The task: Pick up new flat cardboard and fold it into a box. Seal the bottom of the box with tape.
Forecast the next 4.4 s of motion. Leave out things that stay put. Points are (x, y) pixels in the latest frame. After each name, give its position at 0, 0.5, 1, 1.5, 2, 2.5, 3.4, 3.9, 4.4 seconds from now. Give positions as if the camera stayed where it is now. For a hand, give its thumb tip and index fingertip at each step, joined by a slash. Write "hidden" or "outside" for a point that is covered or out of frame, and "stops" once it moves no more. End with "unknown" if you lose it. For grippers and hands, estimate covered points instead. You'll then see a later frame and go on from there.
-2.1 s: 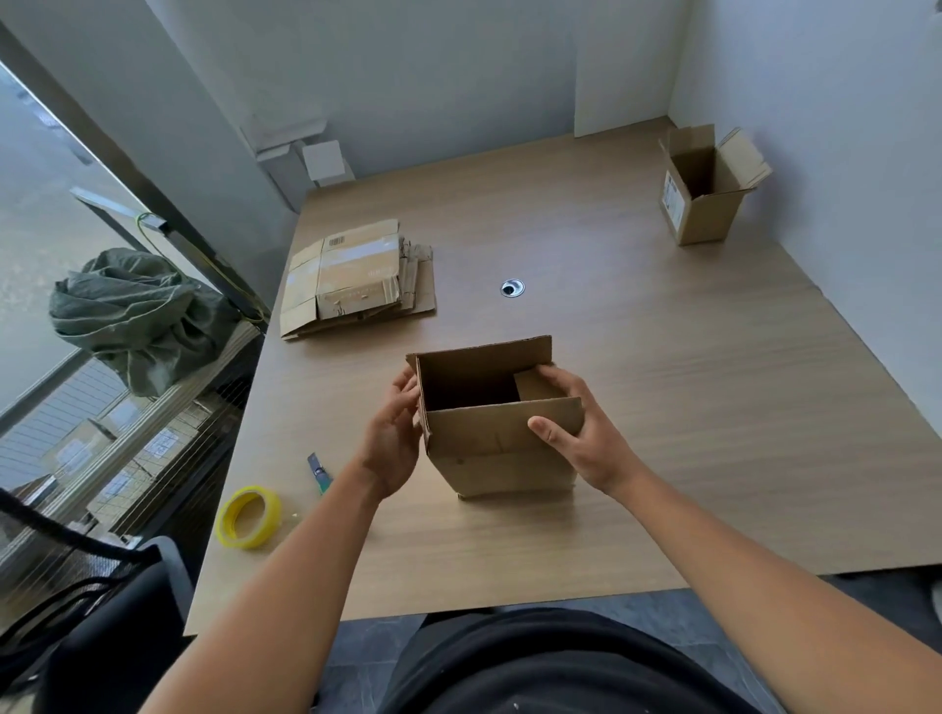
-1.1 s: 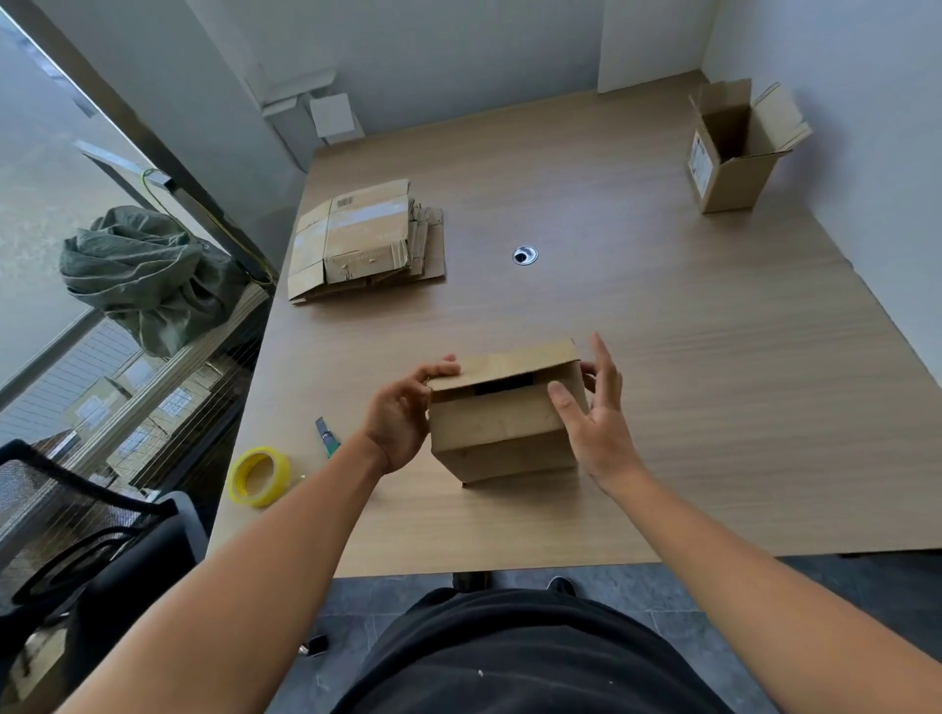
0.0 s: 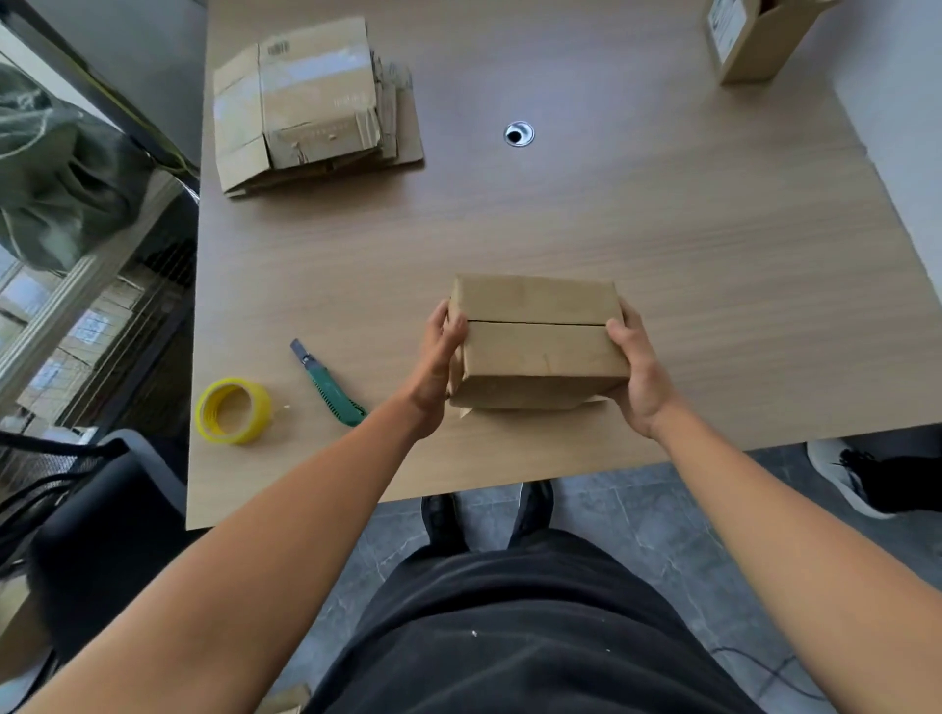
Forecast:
small plain brown cardboard box: (536, 343) (527, 346) (515, 336) (488, 340) (477, 332) (462, 326) (433, 328) (464, 333) (461, 328)
yellow tape roll: (233, 411) (233, 411) (233, 411) (233, 411) (233, 411) (232, 408) (367, 292) (407, 289) (410, 292)
left hand: (468, 316)/(462, 300) (446, 324)/(454, 331) (444, 354)/(402, 329) (406, 290)/(402, 290) (452, 309)/(432, 275) (278, 423)/(255, 398) (396, 332)/(391, 312) (435, 326)/(425, 310) (427, 329)/(433, 302)
right hand: (604, 323)/(599, 299) (591, 327)/(609, 292) (578, 310)/(592, 267) (536, 307)/(548, 276) (481, 316)/(482, 268) (458, 315)/(468, 256) (446, 328)/(451, 262) (451, 330)/(458, 305) (467, 310)/(469, 305)

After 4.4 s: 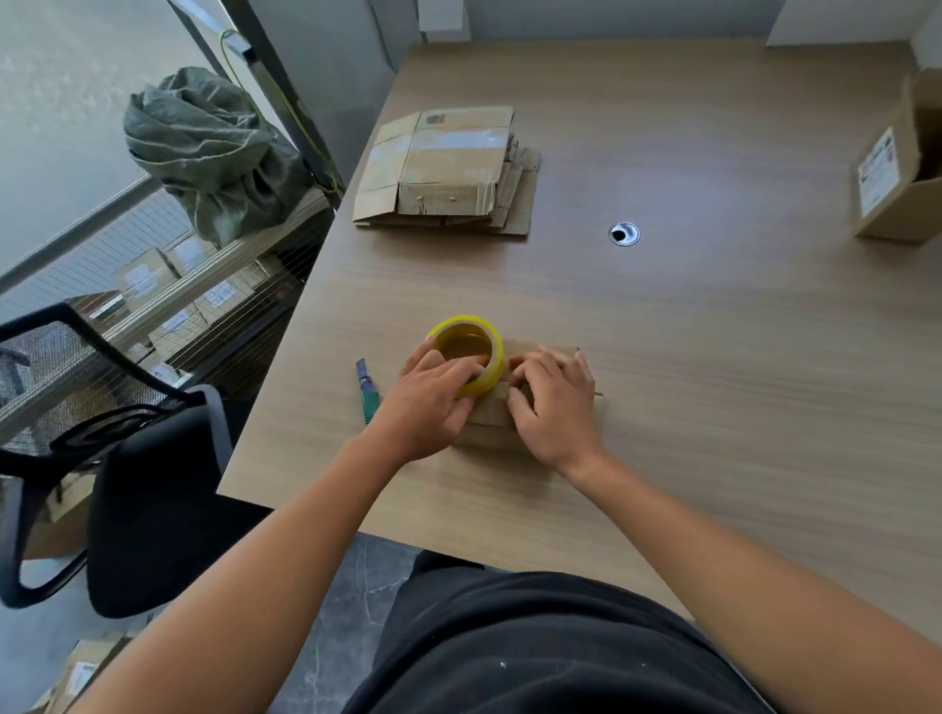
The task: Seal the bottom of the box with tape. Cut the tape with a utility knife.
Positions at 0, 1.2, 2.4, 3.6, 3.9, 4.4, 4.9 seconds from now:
small plain brown cardboard box: (500, 403) (521, 390) (477, 375) (461, 366) (465, 375) (465, 370) (459, 362)
yellow tape roll: (465, 355) (475, 349) (359, 337) (366, 345) (370, 353) (378, 375) (345, 389)
green utility knife: (369, 395) (369, 395) (369, 395) (377, 427) (414, 445) (443, 381) (442, 386)
left hand: (468, 394)/(483, 370) (490, 394)/(477, 372) (424, 340)/(417, 330) (439, 345)/(466, 307) (444, 355)/(466, 315) (433, 373)/(441, 361) (424, 379)/(427, 378)
right hand: (512, 388)/(514, 384) (579, 380)/(589, 386) (515, 355)/(536, 316) (385, 453)/(398, 436) (412, 467)/(420, 468) (438, 399)/(480, 400) (440, 404)/(480, 406)

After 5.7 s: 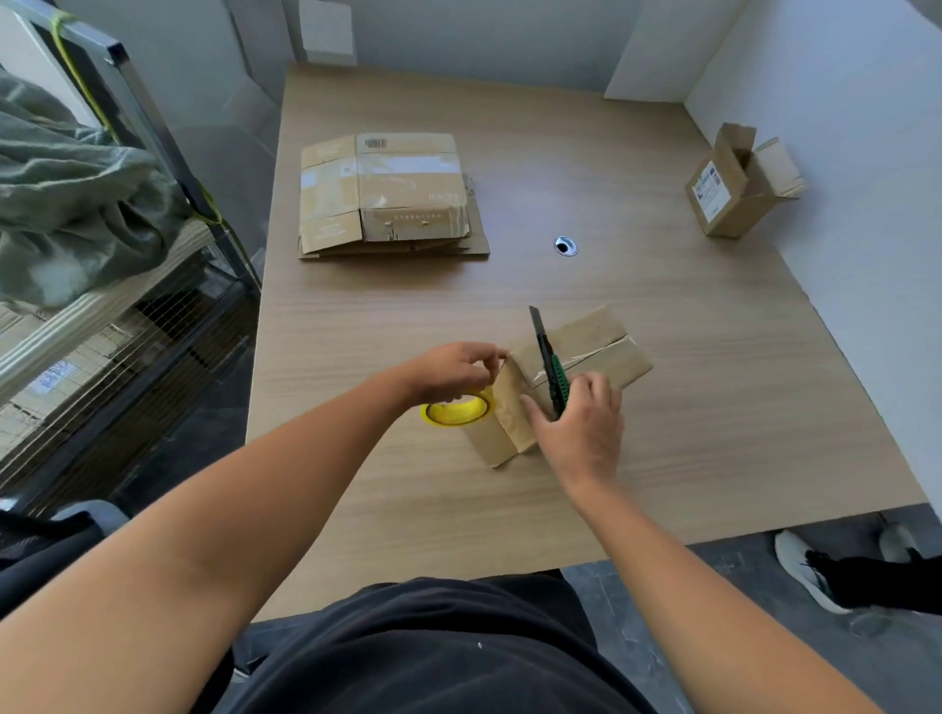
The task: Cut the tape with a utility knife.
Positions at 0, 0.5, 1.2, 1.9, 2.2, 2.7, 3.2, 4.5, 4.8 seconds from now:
small plain brown cardboard box: (571, 375) (527, 378) (571, 376) (571, 376) (571, 376) (540, 354) (552, 383) (539, 401) (536, 407)
yellow tape roll: (455, 405) (443, 455) (513, 352) (538, 362) (469, 280) (461, 291) (471, 339) (452, 313) (484, 374)
green utility knife: (552, 367) (544, 379) (599, 293) (653, 292) (719, 290) (617, 305) (619, 267) (518, 317) (577, 311)
left hand: (484, 382)/(490, 382) (459, 428)/(473, 431) (525, 310)/(551, 322) (546, 333)/(551, 315) (530, 270)/(524, 276) (519, 286)/(494, 291) (526, 314)/(502, 324) (476, 310)/(473, 317) (494, 335)/(523, 339)
right hand: (526, 401)/(567, 393) (530, 418)/(553, 373) (542, 326)/(557, 327) (596, 321)/(612, 334) (661, 302)/(664, 311) (582, 313)/(583, 323) (604, 287)/(608, 313) (509, 327)/(516, 364) (540, 334)/(548, 343)

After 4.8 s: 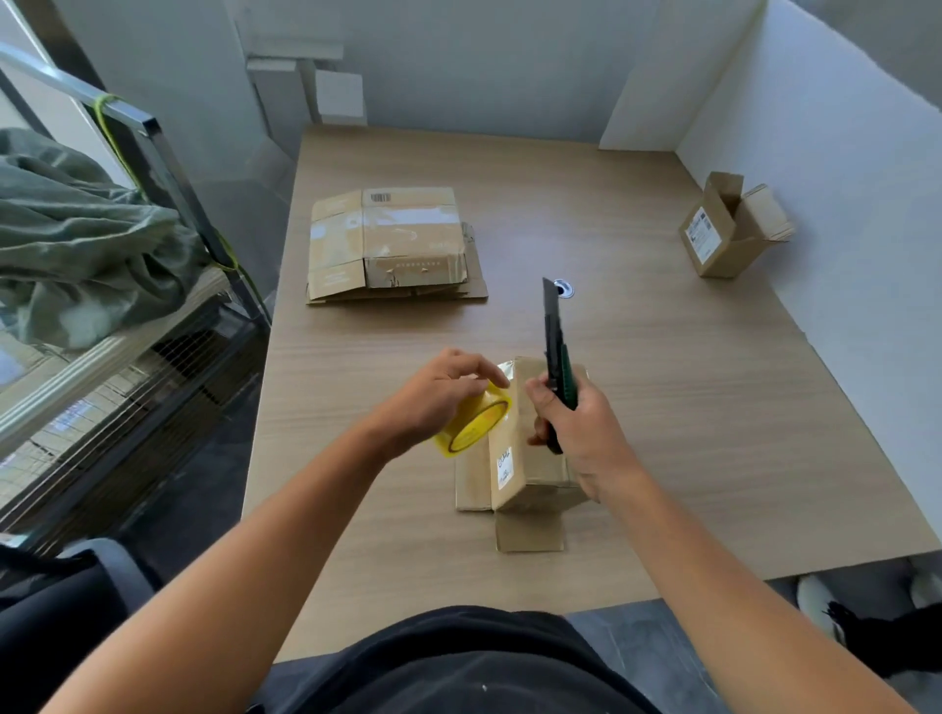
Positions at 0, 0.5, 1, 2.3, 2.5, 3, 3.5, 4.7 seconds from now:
small plain brown cardboard box: (527, 449) (527, 449) (527, 449) (565, 426) (565, 428) (564, 422) (580, 419) (552, 423)
yellow tape roll: (473, 420) (617, 473) (615, 512) (509, 484) (509, 474) (497, 460) (403, 520) (287, 562)
green utility knife: (558, 361) (656, 396) (721, 412) (574, 449) (561, 461) (544, 483) (568, 487) (398, 516)
left hand: (482, 382)/(509, 386) (622, 434)/(630, 391) (639, 500)/(619, 493) (544, 453)/(538, 456) (516, 464)/(519, 447) (512, 456)/(504, 457) (415, 518)/(410, 517) (335, 552)/(336, 561)
right hand: (525, 381)/(533, 390) (633, 428)/(648, 445) (679, 437)/(702, 451) (573, 460)/(581, 460) (562, 469)/(569, 486) (547, 489)/(570, 507) (572, 512)/(567, 515) (407, 549)/(423, 528)

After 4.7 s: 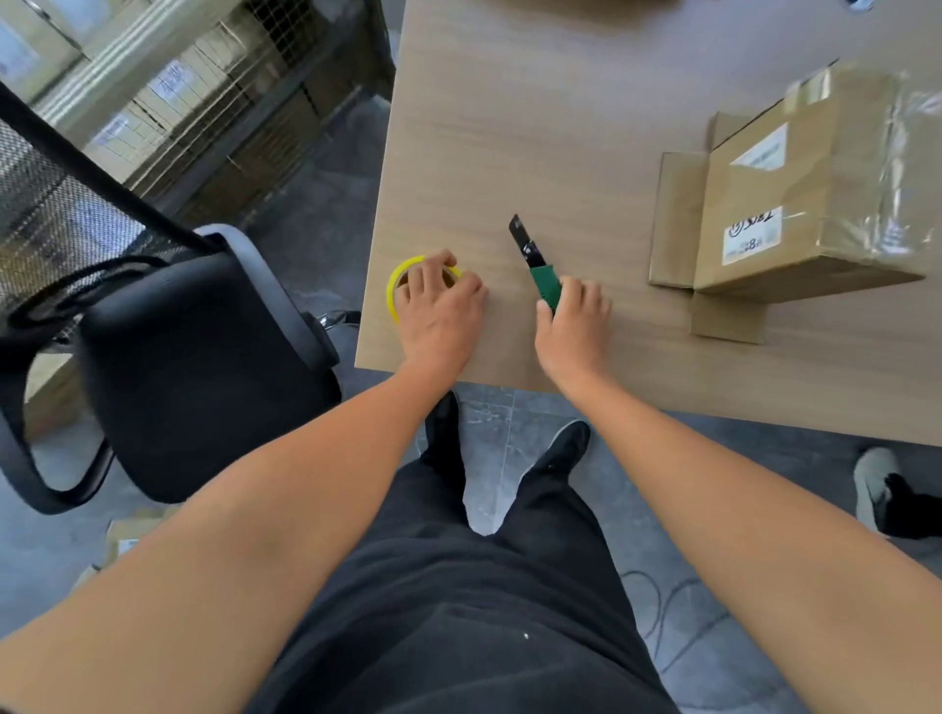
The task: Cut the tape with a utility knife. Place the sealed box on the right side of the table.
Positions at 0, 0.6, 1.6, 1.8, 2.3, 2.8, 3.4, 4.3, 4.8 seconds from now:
small plain brown cardboard box: (802, 194) (802, 194) (785, 215) (784, 208) (828, 195) (811, 196) (803, 245) (920, 176) (848, 205)
green utility knife: (542, 272) (527, 258) stops
left hand: (471, 291)/(469, 301) (496, 287)/(474, 240) (881, 82)/(864, 68) (856, 80)/(858, 46) (904, 148)/(810, 119) (856, 139)/(784, 95) (880, 133)/(794, 152) (935, 124)/(836, 144) (909, 123)/(761, 149)
right hand: (544, 310)/(564, 294) (565, 281)/(590, 248) (906, 115)/(924, 71) (913, 117)/(922, 74) outside (941, 181)/(921, 158) outside outside outside

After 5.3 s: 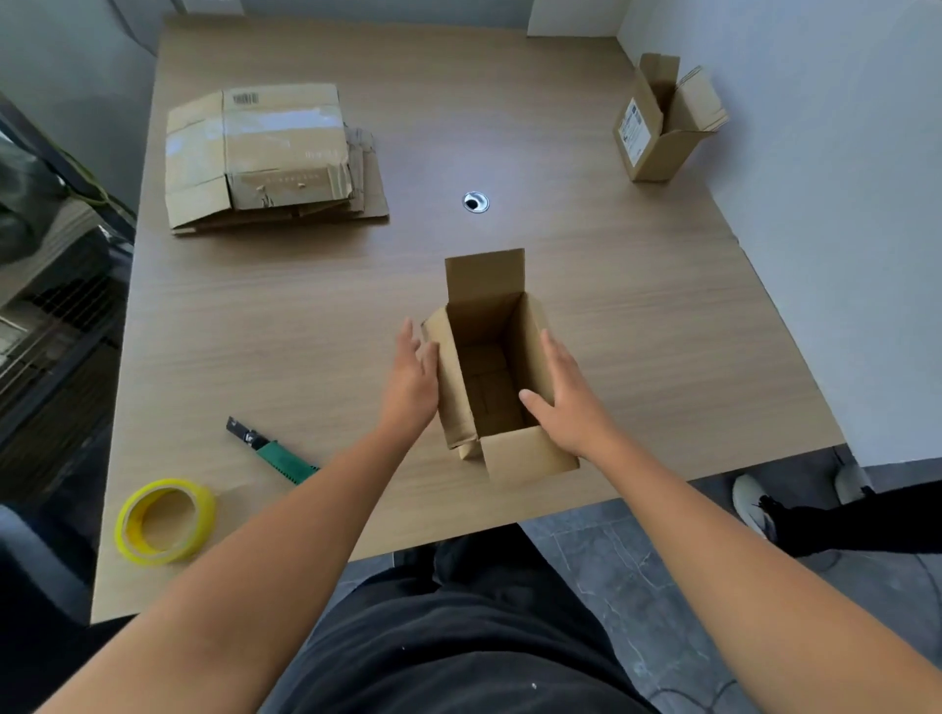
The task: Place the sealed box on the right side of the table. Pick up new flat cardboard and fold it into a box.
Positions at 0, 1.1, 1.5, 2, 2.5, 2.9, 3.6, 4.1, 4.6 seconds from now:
small plain brown cardboard box: (495, 368) (702, 199) (740, 190) (702, 197) stops
cardboard box with barcode and old tape strip: (259, 150) (259, 150) (259, 150) (260, 160) (284, 191) (327, 222) (441, 363) (423, 386) (436, 399)
left hand: (431, 345)/(415, 324) (711, 201)/(700, 208) (703, 122)/(669, 108) (326, 123)/(282, 118) (199, 106)/(161, 154) (221, 137)/(213, 137) (428, 367)/(407, 322) (414, 392)/(403, 347) (420, 375)/(422, 371)
right hand: (521, 392)/(545, 330) (781, 220)/(785, 195) (757, 137)/(754, 117) (414, 132)/(416, 107) (305, 118)/(333, 106) (360, 115)/(367, 123) (547, 325)/(527, 285) (531, 369)/(506, 361) (517, 348)/(505, 336)

